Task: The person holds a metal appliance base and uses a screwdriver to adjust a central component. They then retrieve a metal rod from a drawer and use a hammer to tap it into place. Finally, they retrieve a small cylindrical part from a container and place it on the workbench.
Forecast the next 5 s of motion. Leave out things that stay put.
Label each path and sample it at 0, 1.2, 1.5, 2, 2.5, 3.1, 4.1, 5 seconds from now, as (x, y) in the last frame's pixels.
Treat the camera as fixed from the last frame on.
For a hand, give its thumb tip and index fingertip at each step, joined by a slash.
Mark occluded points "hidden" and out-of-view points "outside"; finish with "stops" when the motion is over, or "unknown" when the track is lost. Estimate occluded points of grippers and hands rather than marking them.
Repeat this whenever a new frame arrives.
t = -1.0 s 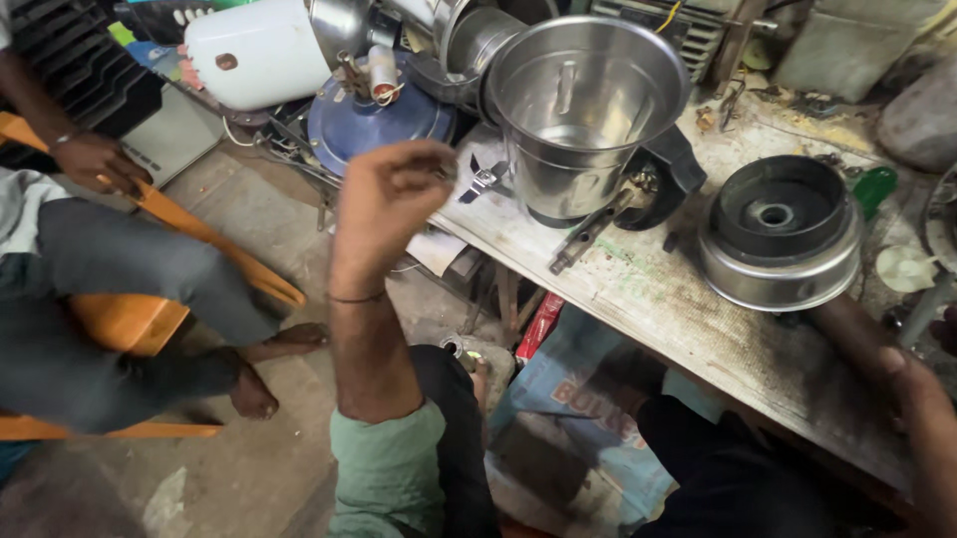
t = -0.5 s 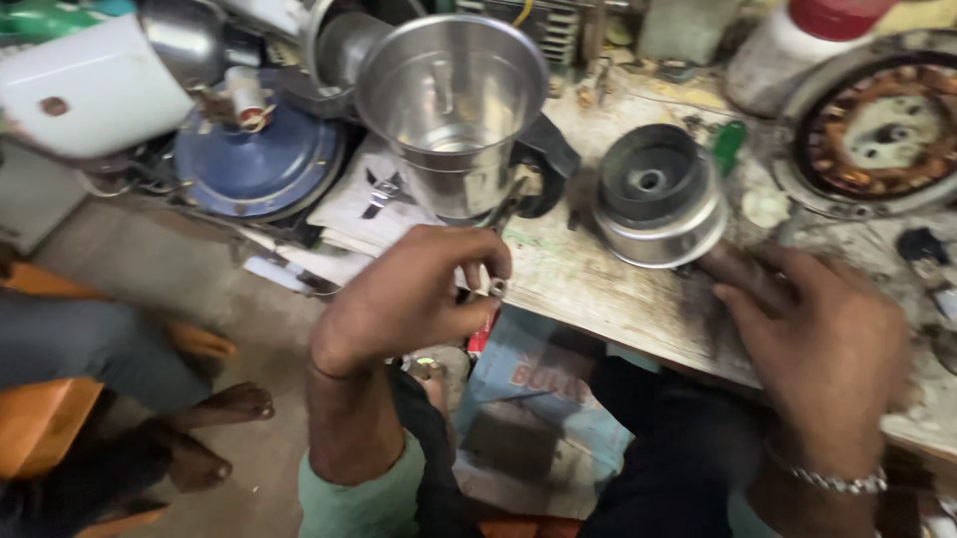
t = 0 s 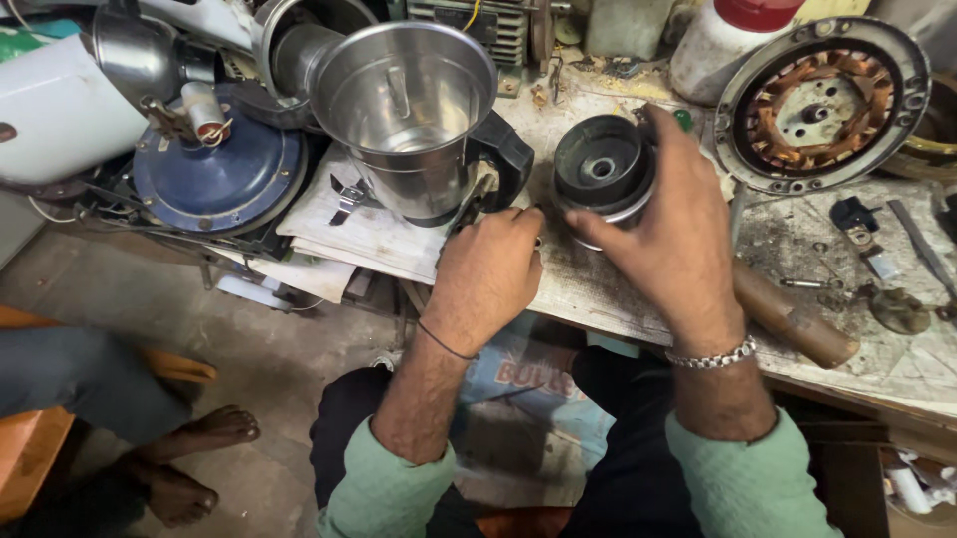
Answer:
small steel jar with black base: (606, 176) (608, 141) stops
hammer with brown handle: (751, 296) (751, 296) (724, 278) (700, 250) (828, 237) (821, 245) outside outside
steel mixer blade: (351, 197) (307, 189) (351, 252) (565, 281) (627, 260) (630, 249) (618, 244) (664, 223)
left hand: (530, 254)/(531, 233) (315, 191)/(307, 183) (343, 270)/(346, 251) (550, 292)/(550, 264) (617, 279)/(614, 259) (630, 265)/(629, 248) (615, 256)/(617, 226) (657, 236)/(651, 214)
right hand: (570, 223)/(662, 111) (616, 147)/(630, 116) (587, 245)/(606, 202) (696, 281)/(722, 244) (823, 267)/(865, 226) (856, 297)/(869, 275) outside (724, 256)/(737, 251)

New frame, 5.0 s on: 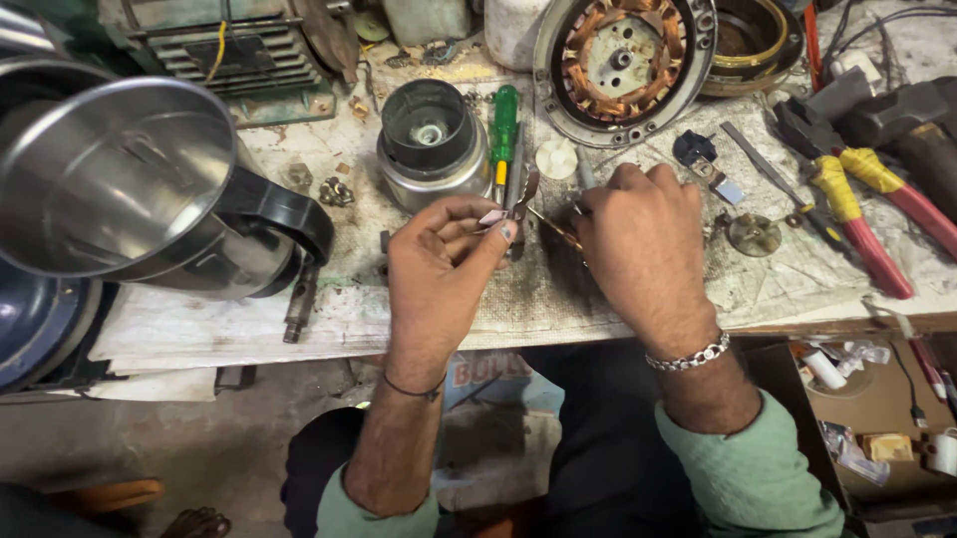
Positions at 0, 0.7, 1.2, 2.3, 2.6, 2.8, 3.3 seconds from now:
steel mixer blade: (508, 215) (534, 206) (536, 224) (534, 236) (534, 238) (533, 232) (553, 229)
left hand: (506, 231)/(495, 209) (519, 231)/(514, 209) (521, 246)/(515, 222) (519, 262)/(514, 240) (520, 265)/(513, 242) (524, 269)/(512, 238) (500, 272)/(490, 195)
right hand: (584, 225)/(595, 216) (565, 222)/(571, 196) (563, 244)/(572, 215) (552, 252)/(565, 233) (552, 257)/(562, 238) (551, 247)/(560, 222) (564, 246)/(554, 211)

